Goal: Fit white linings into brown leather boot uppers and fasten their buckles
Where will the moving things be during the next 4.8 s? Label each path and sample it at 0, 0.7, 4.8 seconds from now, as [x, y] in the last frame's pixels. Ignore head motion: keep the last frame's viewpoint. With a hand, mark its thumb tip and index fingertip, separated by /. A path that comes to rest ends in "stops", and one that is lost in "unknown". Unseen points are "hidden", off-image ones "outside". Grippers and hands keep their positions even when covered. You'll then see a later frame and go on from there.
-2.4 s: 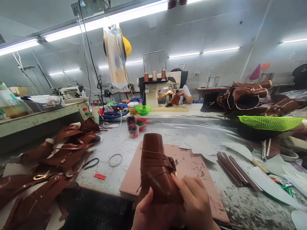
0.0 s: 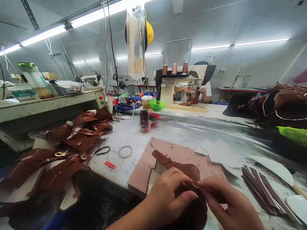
brown leather boot upper: [182, 188] [177, 184] [176, 189]
narrow brown leather strip: [197, 188] [188, 184] [166, 182]
left hand: [192, 191]/[195, 187] [192, 200]/[198, 208] [155, 159]/[155, 165]
right hand: [204, 189]/[200, 187] [198, 197]/[192, 196] unknown

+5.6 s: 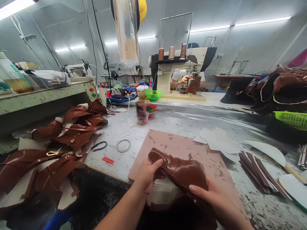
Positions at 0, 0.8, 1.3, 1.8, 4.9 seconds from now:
narrow brown leather strip: [172, 176] [174, 176] [178, 175] [172, 171] hidden
left hand: [166, 159]/[165, 160] [178, 167]/[176, 166] [184, 169]/[184, 168] [191, 180]/[190, 168] unknown
right hand: [190, 181]/[181, 171] [192, 185]/[182, 170] [194, 182]/[184, 170] [194, 185]/[185, 181] outside

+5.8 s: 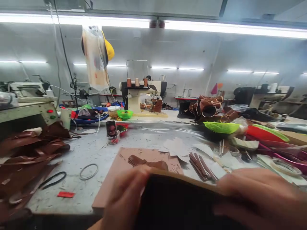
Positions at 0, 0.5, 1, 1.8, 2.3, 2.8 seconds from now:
black boot lining with tan edge: [180, 204] [162, 203] [128, 201] [113, 184] [115, 187] [118, 193]
left hand: [143, 168]/[149, 175] [143, 188]/[145, 177] [96, 162]/[97, 158] [88, 151]/[85, 142] [88, 158]/[90, 151] [117, 162]/[119, 153]
right hand: [212, 203]/[219, 204] [185, 196]/[191, 194] [157, 172]/[183, 175] [155, 179]/[137, 176] [164, 208]/[156, 205] [132, 176]/[137, 135]

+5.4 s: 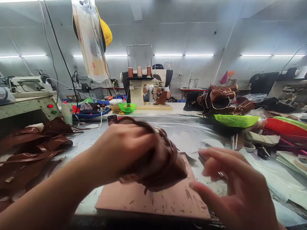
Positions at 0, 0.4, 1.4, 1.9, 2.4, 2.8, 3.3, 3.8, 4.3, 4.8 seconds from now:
brown leather boot upper: hidden [156, 187] [150, 188] [149, 190] [141, 198] [146, 201] [151, 206] [152, 210] [152, 208] [151, 212]
black boot lining with tan edge: hidden [155, 190] hidden hidden [140, 201] [147, 193] [152, 194] [150, 179] [150, 177] [150, 182]
right hand: [190, 183]/[190, 165] [174, 200]/[175, 214] [148, 157]/[151, 161] [147, 157]/[148, 158] [158, 213]/[147, 219] [155, 224]/outside [162, 225]/outside [161, 193]/[173, 203] [161, 190]/[171, 200] [162, 195]/[171, 204]

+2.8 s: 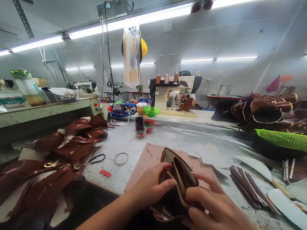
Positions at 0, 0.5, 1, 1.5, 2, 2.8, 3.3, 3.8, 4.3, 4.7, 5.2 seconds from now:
brown leather boot upper: [177, 188] [183, 192] [184, 195] [183, 195] [183, 196] [177, 202] [191, 216] [192, 218] [194, 219] [189, 212] [188, 210]
black boot lining with tan edge: [177, 182] [184, 183] [182, 170] [181, 169] [182, 173] [176, 174] [186, 182] [187, 182] [186, 170] [186, 178] [187, 175]
left hand: [175, 182]/[173, 171] [176, 189]/[179, 186] [177, 186]/[175, 179] [175, 184]/[175, 180] [176, 192]/[171, 189] [161, 198]/[168, 203] [178, 211]/[176, 216] [177, 207]/[171, 203] [179, 201]/[172, 198] [169, 202]/[170, 196] [179, 195]/[175, 192]
right hand: [187, 207]/[196, 224] [194, 209]/[206, 219] [194, 184]/[205, 196] [193, 181]/[202, 194] [194, 186]/[202, 196] [186, 186]/[195, 196] [198, 199]/[212, 210] [199, 200]/[209, 203] [193, 199]/[196, 202] [202, 193]/[209, 199] [198, 185]/[200, 194]

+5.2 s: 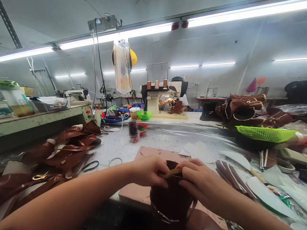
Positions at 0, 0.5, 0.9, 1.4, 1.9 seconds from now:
brown leather boot upper: [173, 201] [179, 195] [176, 195] [178, 190] [175, 187]
black boot lining with tan edge: [173, 171] [181, 168] [177, 173] [183, 169] [181, 167]
left hand: [165, 189]/[162, 186] [173, 185]/[170, 178] [162, 185]/[171, 185] [173, 178]/[173, 178] [176, 176]/[174, 176]
right hand: [182, 178]/[183, 185] [193, 183]/[200, 189] [190, 178]/[200, 185] [197, 175]/[207, 179] [190, 172]/[200, 176]

